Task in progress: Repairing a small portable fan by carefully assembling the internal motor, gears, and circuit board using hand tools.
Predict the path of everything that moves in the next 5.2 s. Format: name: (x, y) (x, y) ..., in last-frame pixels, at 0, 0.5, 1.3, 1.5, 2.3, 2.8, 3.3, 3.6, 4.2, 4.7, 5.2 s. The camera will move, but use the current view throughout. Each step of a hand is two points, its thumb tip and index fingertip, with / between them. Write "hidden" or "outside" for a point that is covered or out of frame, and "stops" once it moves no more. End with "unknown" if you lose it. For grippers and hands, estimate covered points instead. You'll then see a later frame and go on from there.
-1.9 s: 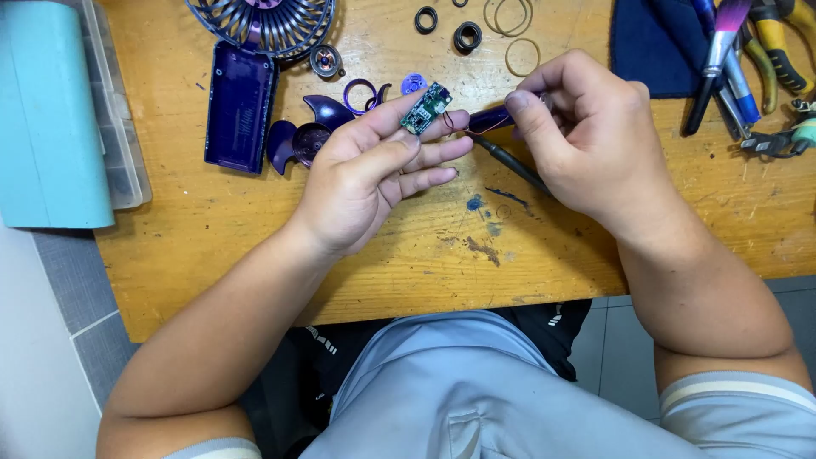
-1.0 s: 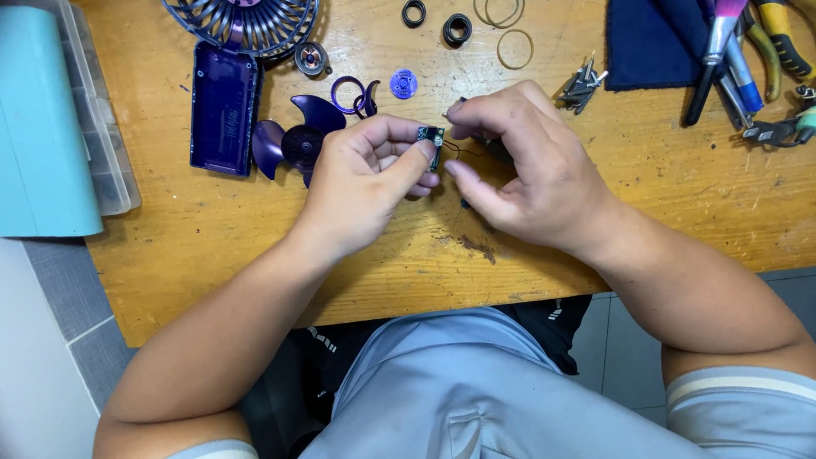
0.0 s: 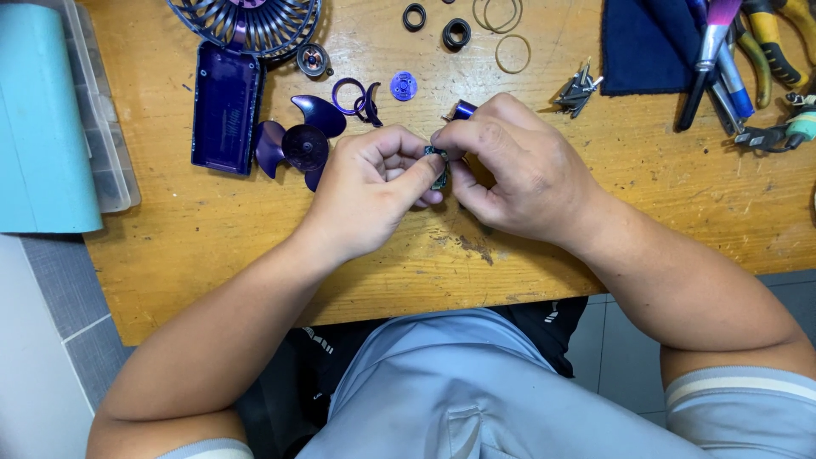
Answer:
right hand: (450, 150)/(441, 139) (456, 152)/(457, 165) (454, 151)/(462, 167) (460, 151)/(463, 169) (457, 154)/(459, 168) (449, 159)/(463, 176) (450, 158)/(467, 178) (449, 160)/(467, 180) (452, 160)/(467, 178) (451, 158)/(458, 164) (438, 167)/(466, 182)

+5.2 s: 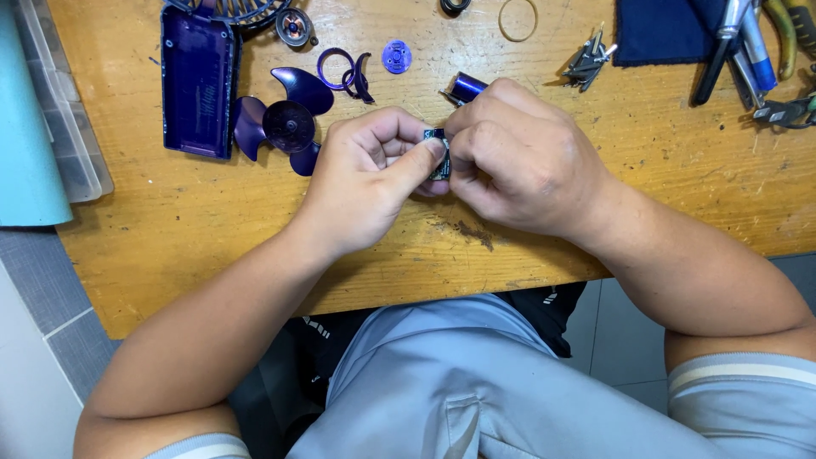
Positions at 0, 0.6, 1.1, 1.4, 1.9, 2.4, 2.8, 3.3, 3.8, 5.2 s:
small circuit board: (437, 153) (440, 157) (446, 147) (451, 153) (449, 139) (434, 127) (432, 119) (439, 71) (414, 63) (414, 63)
blue cylindrical battery: (469, 89) (469, 89) (476, 89) (488, 95) (529, 33) outside stops
dark precision screwdriver: hidden hidden (512, 129) (512, 129) (512, 129) (512, 129) (512, 129) hidden hidden (489, 99)
round blue motor housing: (293, 27) (293, 27) (293, 27) (293, 27) (293, 27) (293, 27) (293, 27) (293, 27) (293, 27) (379, 79)
left hand: (441, 146)/(434, 156) (443, 151)/(435, 159) (444, 155)/(451, 152) (448, 166)/(453, 163) (444, 156)/(451, 130) (427, 142)/(438, 115) (422, 133)/(428, 106) (478, 237)/(453, 223) (314, 65)/(283, 40) (388, 95)/(394, 50)
right hand: (436, 148)/(467, 165) (454, 151)/(476, 166) (501, 97)/(490, 86) (487, 102)/(482, 82) unknown

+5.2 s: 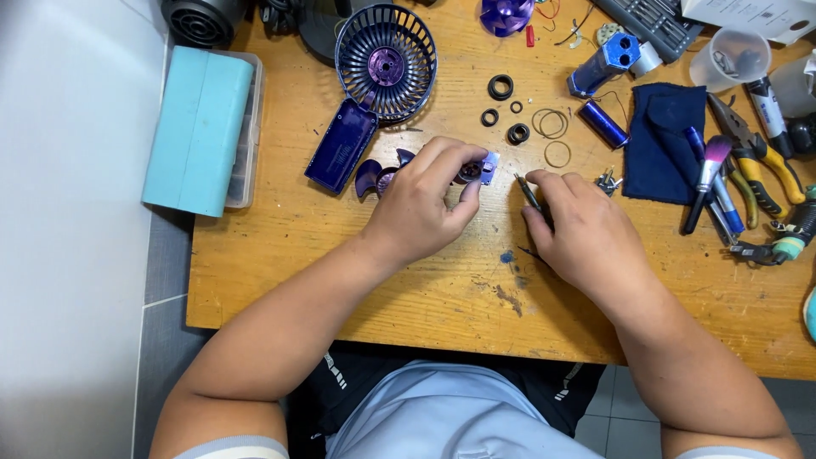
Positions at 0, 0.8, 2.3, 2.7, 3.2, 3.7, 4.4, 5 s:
dark precision screwdriver: (533, 200) (542, 215) (554, 226) stops
round blue motor housing: (469, 170) (486, 179) (511, 197) (509, 196) (513, 200) (516, 215) stops
left hand: (474, 179)/(487, 154) (489, 196)/(499, 158) (499, 213)/(506, 175) (495, 211)/(500, 179) (499, 206)/(505, 184) (505, 222)/(512, 199) (504, 218)/(514, 200) (494, 223)/(506, 217)
right hand: (531, 212)/(532, 178) (531, 214)/(537, 176) (515, 205)/(519, 194) (514, 204)/(520, 196) (529, 208)/(531, 183) (534, 212)/(519, 189) (527, 225)/(521, 198) (510, 237)/(526, 198)

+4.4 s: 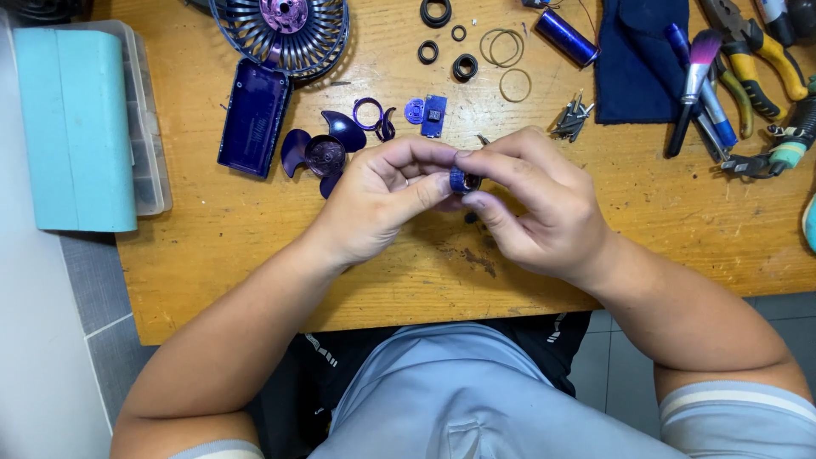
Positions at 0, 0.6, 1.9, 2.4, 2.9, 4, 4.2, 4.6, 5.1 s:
round blue motor housing: (464, 180) (470, 178) (455, 182) (458, 180) (460, 170) (457, 161) stops
left hand: (451, 180)/(462, 155) (443, 187)/(457, 176) (455, 191)/(457, 182) (437, 174)/(455, 178) (441, 174)/(449, 174) (450, 165)/(452, 157) (454, 169)/(455, 160) stops
right hand: (472, 190)/(461, 157) (456, 205)/(469, 155) (449, 196)/(459, 163) (445, 195)/(462, 160) (447, 187)/(470, 154) (468, 164)/(469, 147) (469, 166)/(468, 148) (472, 167)/(464, 152) (476, 169)/(470, 161)

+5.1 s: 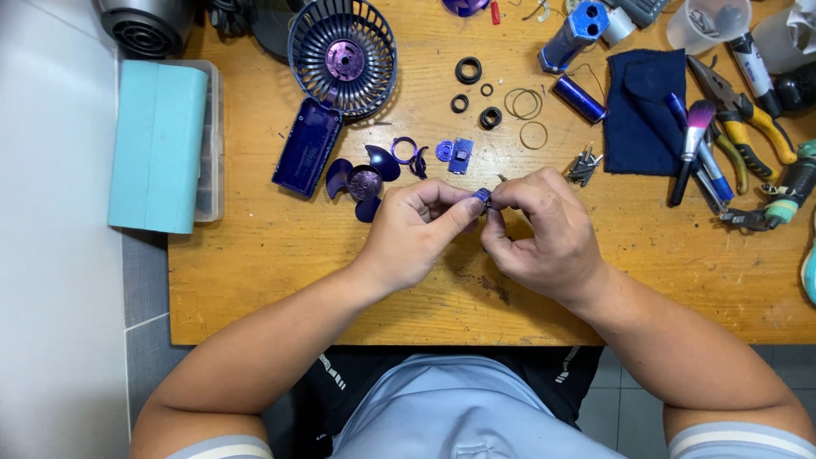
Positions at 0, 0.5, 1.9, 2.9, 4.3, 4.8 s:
round blue motor housing: (482, 198) (482, 198) (489, 213) (473, 204) (459, 195) (457, 196)
left hand: (475, 203)/(479, 198) (474, 204)/(477, 199) (485, 229)/(491, 196) (473, 215)/(487, 181) (446, 194)/(477, 181) (444, 190)/(481, 183)
right hand: (497, 204)/(493, 195) (494, 203)/(495, 194) (495, 216)/(516, 196) (499, 215)/(523, 189) (514, 207)/(528, 169) (511, 207)/(531, 177)

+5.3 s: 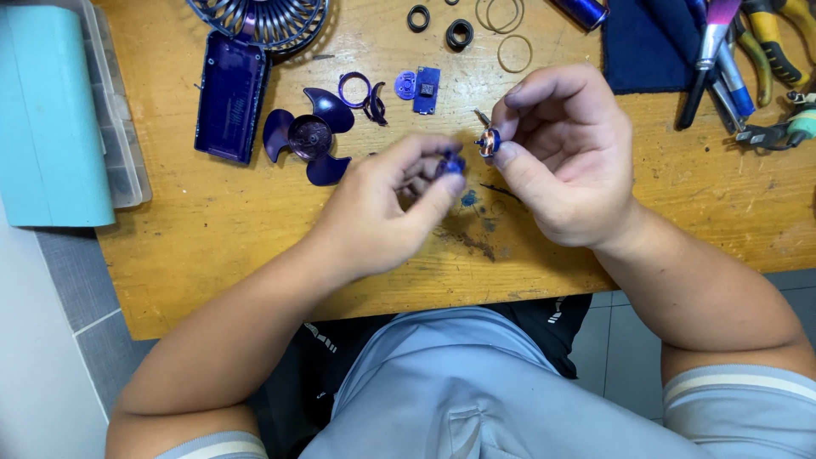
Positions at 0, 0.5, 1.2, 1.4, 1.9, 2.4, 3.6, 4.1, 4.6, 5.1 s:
dark precision screwdriver: (518, 162) (518, 162) (518, 162) (518, 162) (518, 162) (499, 145) (462, 145) stops
copper-wound motor core: (488, 143) (480, 152) (462, 172) (461, 174) (454, 161) (429, 136) stops
left hand: (450, 181)/(461, 148) (449, 176)/(450, 137) (446, 174)/(449, 165) (446, 176)/(447, 170) (456, 185)/(453, 144) (434, 157)/(428, 115) (431, 149)/(425, 117) (424, 147)/(428, 121) (419, 146)/(427, 121) (417, 145)/(425, 119)
right hand: (497, 146)/(519, 104) (492, 157)/(505, 120) (471, 172)/(473, 156) (469, 171)/(470, 164) (476, 159)/(492, 133) (499, 156)/(499, 127) (483, 155)/(472, 134) (484, 157)/(472, 143) stops

